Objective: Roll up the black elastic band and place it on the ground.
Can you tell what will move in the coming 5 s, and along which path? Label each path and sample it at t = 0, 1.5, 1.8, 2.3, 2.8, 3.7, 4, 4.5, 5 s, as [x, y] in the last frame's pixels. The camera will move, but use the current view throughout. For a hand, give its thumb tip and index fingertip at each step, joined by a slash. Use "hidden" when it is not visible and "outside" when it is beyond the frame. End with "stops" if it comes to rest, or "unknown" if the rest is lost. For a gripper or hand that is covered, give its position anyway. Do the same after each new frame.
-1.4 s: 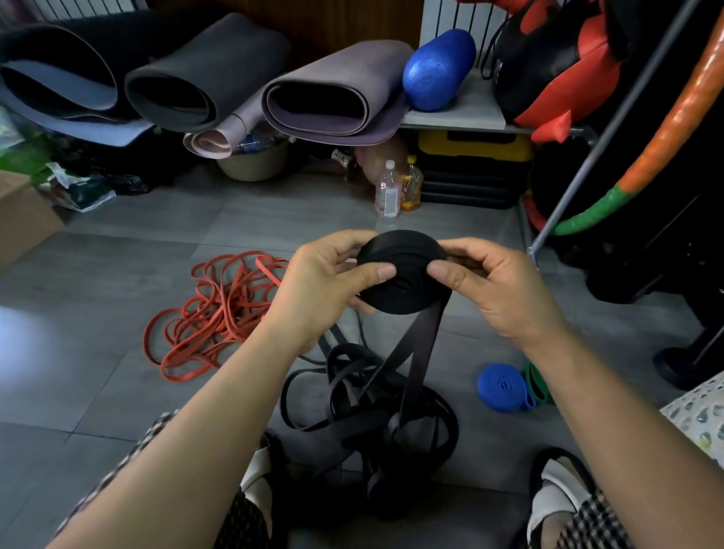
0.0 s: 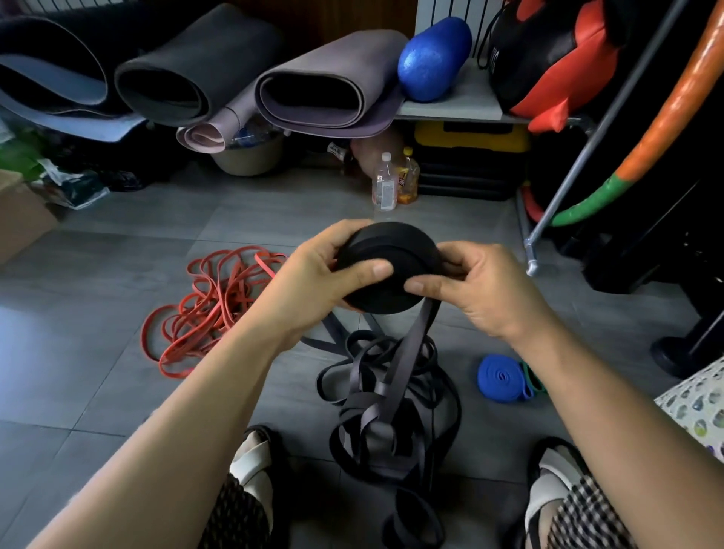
black elastic band: [389, 267] [252, 352] [219, 410] [182, 352] [135, 331] [182, 361] [192, 361] [138, 324] [166, 320]
tangled bunch of black elastic bands: [388, 408] [326, 459] [337, 534] [371, 414] [368, 414] [350, 400] [311, 405] [264, 415] [325, 443]
left hand: [388, 264]/[390, 230] [257, 336]/[254, 315] [226, 388]/[225, 355] [182, 336]/[180, 315] [141, 327]/[137, 299] [187, 343]/[192, 317] [193, 338]/[195, 316] [138, 308]/[128, 288] [170, 304]/[166, 292]
right hand: [408, 287]/[406, 262] [371, 311]/[378, 277] [409, 246]/[424, 219] [429, 334]/[437, 315] [340, 414]/[319, 371] [360, 327]/[365, 296] [416, 177]/[434, 136] [357, 192]/[376, 183] [418, 241]/[439, 255]

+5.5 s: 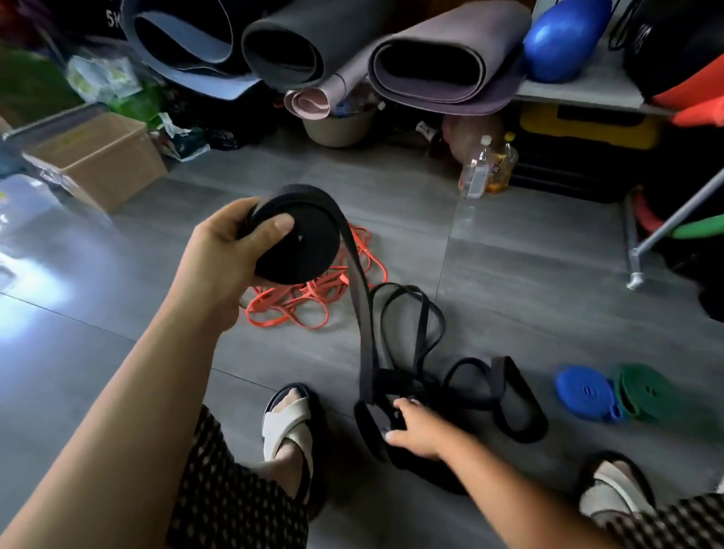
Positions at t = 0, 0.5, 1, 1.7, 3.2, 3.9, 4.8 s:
black elastic band: [294, 237] [283, 288] [276, 261] [427, 283] [486, 245] [484, 246] [429, 270]
tangled bunch of black elastic bands: [436, 402] [417, 388] [473, 379] [496, 375] [496, 375] [496, 375] [473, 379]
left hand: [287, 216]/[289, 205] [291, 273]/[288, 253] [281, 244]/[274, 234] [428, 283]/[439, 257] [458, 240]/[473, 211] [481, 240]/[478, 212] [450, 228]/[457, 203]
right hand: [384, 433]/[395, 397] [419, 344]/[405, 340] [624, 202]/[630, 202] [447, 294]/[445, 253] [506, 252]/[506, 201] [511, 252]/[507, 212] [451, 397]/[438, 305]

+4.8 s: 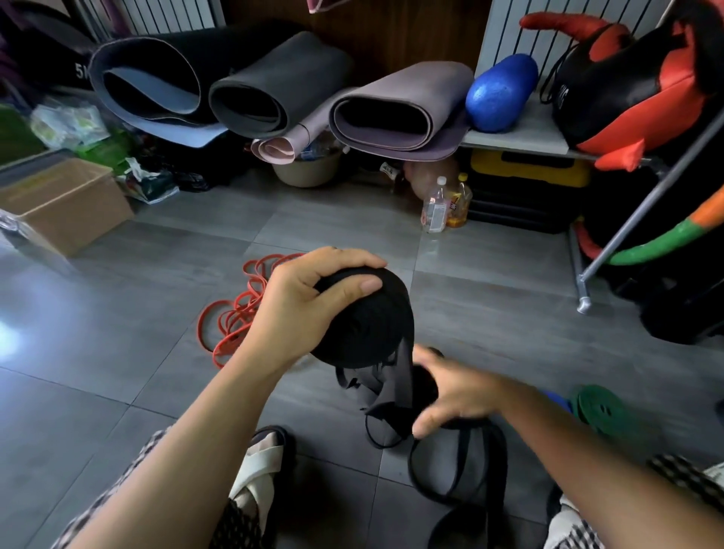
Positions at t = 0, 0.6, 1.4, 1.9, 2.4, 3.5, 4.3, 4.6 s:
black elastic band: [365, 318] [313, 378] [286, 344] [357, 321] [247, 337] [258, 338] [307, 349] [375, 342]
tangled bunch of black elastic bands: [424, 413] [433, 386] [451, 369] [394, 420] [401, 379] [465, 379] [437, 426] [437, 426]
left hand: [381, 280]/[386, 259] [350, 348]/[355, 328] [311, 286]/[310, 284] [376, 279]/[375, 268] [276, 293]/[279, 284] [275, 284]/[275, 283] [336, 307]/[340, 296] [401, 302]/[412, 284]
right hand: [404, 433]/[393, 342] [440, 316]/[438, 285] [588, 287]/[592, 293] [368, 438]/[387, 348] [403, 340]/[405, 344] [503, 304]/[497, 322] [433, 320]/[451, 290] [401, 331]/[389, 314]

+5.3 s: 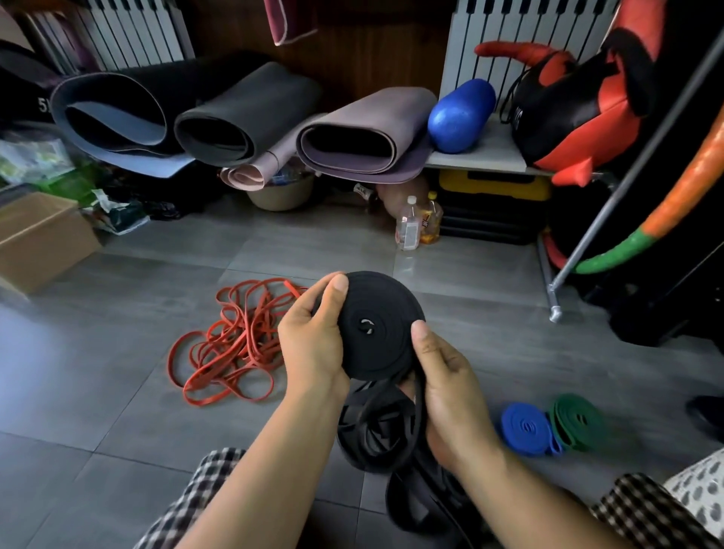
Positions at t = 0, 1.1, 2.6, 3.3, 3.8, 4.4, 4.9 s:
black elastic band: [376, 325] [403, 347] [472, 407] [482, 376] [484, 383] stops
tangled bunch of black elastic bands: [402, 447] [402, 447] [402, 447] [402, 447] [402, 447] [402, 447] [400, 404]
left hand: [343, 278]/[348, 273] [375, 291]/[379, 310] [441, 385]/[440, 382] [464, 362]/[464, 365] [467, 370]/[464, 370] [459, 378]/[459, 374] [378, 399]/[385, 384]
right hand: [412, 326]/[382, 324] [449, 314]/[409, 315] [494, 422]/[494, 418] [504, 395]/[500, 393] [491, 407]/[491, 407] [452, 414]/[462, 417] [417, 412]/[416, 407]

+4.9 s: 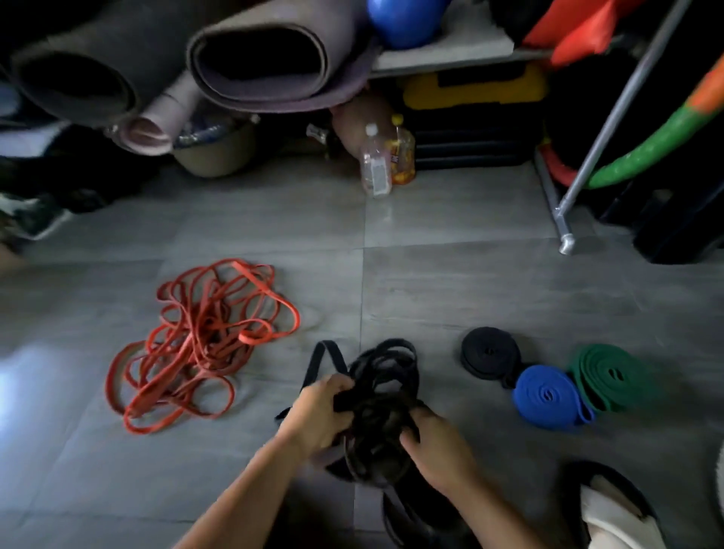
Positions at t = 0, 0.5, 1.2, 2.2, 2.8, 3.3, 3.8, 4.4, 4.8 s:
wide black elastic band: [379, 424] [209, 263] [227, 433] [219, 421] [215, 440] [186, 444] [294, 452] [246, 449] [317, 435]
tangled bunch of black elastic bands: [373, 419] outside hidden hidden hidden hidden hidden hidden hidden
left hand: [346, 411]/[356, 385] [148, 354]/[78, 224] [119, 483]/[167, 365] [191, 400]/[190, 381] [243, 477]/[222, 409] [206, 533]/[188, 398] [266, 434]/[260, 440] [215, 418]/[296, 398] [321, 428]/[339, 439]
right hand: [401, 419]/[402, 407] [269, 460]/[307, 358] [224, 460]/[251, 403] [182, 517]/[201, 377] outside/[190, 402] outside/[202, 402] [233, 501]/[250, 391] outside/[182, 403] [260, 473]/[267, 374]

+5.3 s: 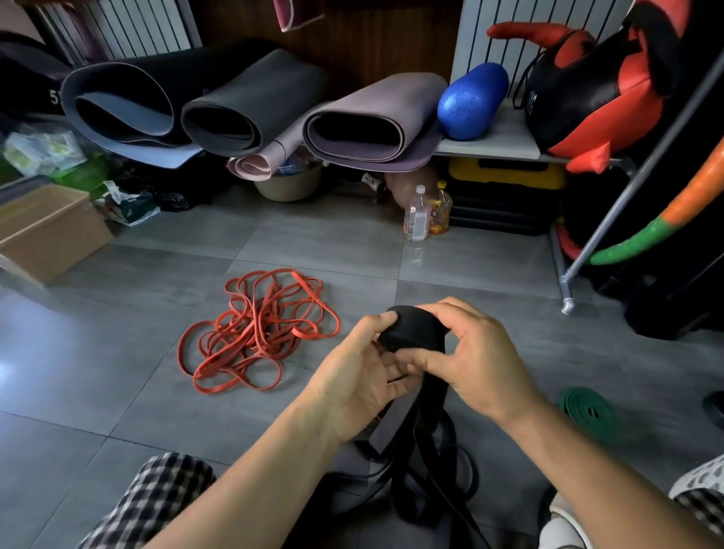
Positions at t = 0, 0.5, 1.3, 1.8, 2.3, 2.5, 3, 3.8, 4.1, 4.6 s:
wide black elastic band: [413, 331] [422, 324] [422, 332] [427, 301] [425, 335] [423, 307] [431, 337] [441, 321] [440, 287] [425, 318]
left hand: [403, 317]/[425, 326] [413, 342]/[407, 312] [414, 345]/[416, 305] [414, 316]/[425, 287] [411, 347]/[420, 310] [415, 324]/[405, 290] [420, 343]/[423, 313] [427, 337]/[436, 293] [431, 301]/[427, 277] [423, 337]/[419, 290]
right hand: [385, 355]/[394, 313] [410, 355]/[411, 310] [402, 358]/[406, 325] [429, 331]/[419, 298] [410, 359]/[413, 329] [418, 341]/[421, 294] [421, 357]/[419, 316] [432, 342]/[437, 291] [443, 313]/[439, 281] [423, 340]/[421, 293]

